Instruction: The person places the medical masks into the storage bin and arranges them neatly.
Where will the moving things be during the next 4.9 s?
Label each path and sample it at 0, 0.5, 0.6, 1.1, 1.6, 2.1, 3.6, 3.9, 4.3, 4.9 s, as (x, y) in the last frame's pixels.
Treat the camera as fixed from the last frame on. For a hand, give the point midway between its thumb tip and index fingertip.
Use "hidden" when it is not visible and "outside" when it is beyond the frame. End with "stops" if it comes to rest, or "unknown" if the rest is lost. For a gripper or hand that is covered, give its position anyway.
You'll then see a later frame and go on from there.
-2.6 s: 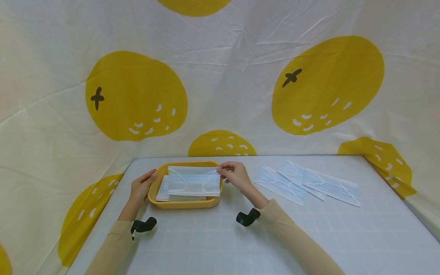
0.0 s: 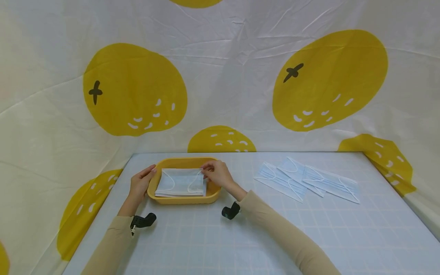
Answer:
right hand: (199, 172) (199, 172) (199, 173) (200, 170) (201, 170) (208, 173) (259, 174) (272, 177) (284, 182) (310, 183)

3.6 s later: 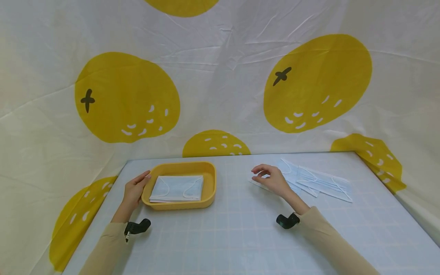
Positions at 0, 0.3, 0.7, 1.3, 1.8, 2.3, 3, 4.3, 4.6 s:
right hand: (252, 176) (265, 178) (278, 183) (303, 184) (331, 183) (351, 186) (356, 184) (348, 182) (348, 183)

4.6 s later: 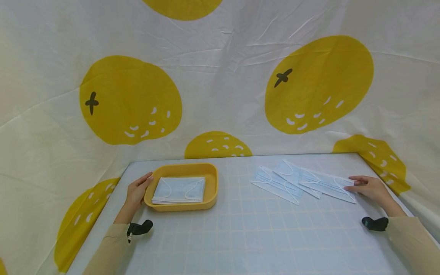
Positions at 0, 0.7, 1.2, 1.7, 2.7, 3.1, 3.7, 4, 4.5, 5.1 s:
light blue medical mask: (327, 186) (326, 186) (326, 186) (329, 186) (330, 183) (328, 180) (325, 175) (321, 172) (307, 170) (290, 173)
right hand: (351, 184) (354, 185) (354, 187) (357, 185) (363, 177) (362, 173) (361, 167) (357, 165) (340, 162) (321, 161)

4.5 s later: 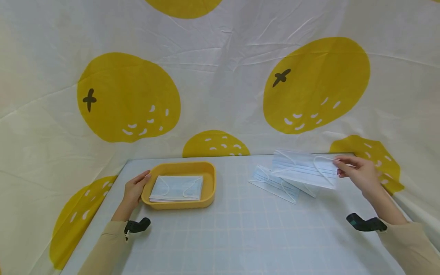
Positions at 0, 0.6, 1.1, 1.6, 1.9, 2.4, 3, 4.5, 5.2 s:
light blue medical mask: (305, 169) (287, 171) (271, 172) (256, 176) (247, 177) (233, 183) (221, 182) (194, 181) (183, 183)
right hand: (336, 161) (317, 160) (298, 163) (281, 165) (272, 167) (258, 170) (246, 170) (217, 170) (207, 172)

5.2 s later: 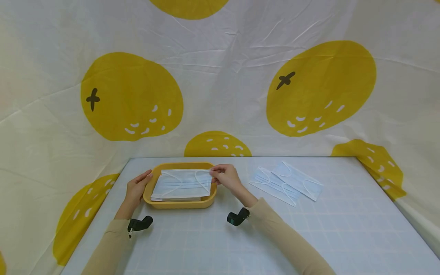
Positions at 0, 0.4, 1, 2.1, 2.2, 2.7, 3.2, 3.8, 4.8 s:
light blue medical mask: (184, 183) (180, 184) (177, 184) (177, 187) stops
right hand: (209, 173) (203, 173) (198, 174) (195, 177) (195, 177) (196, 178) (194, 177) (199, 183) (226, 183)

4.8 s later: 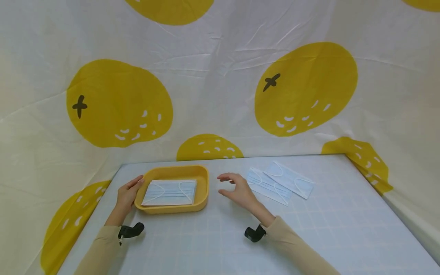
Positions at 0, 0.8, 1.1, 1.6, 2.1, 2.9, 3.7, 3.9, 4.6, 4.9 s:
right hand: (217, 185) (254, 181) (268, 181) (292, 183) (312, 176) (317, 178) (312, 182) stops

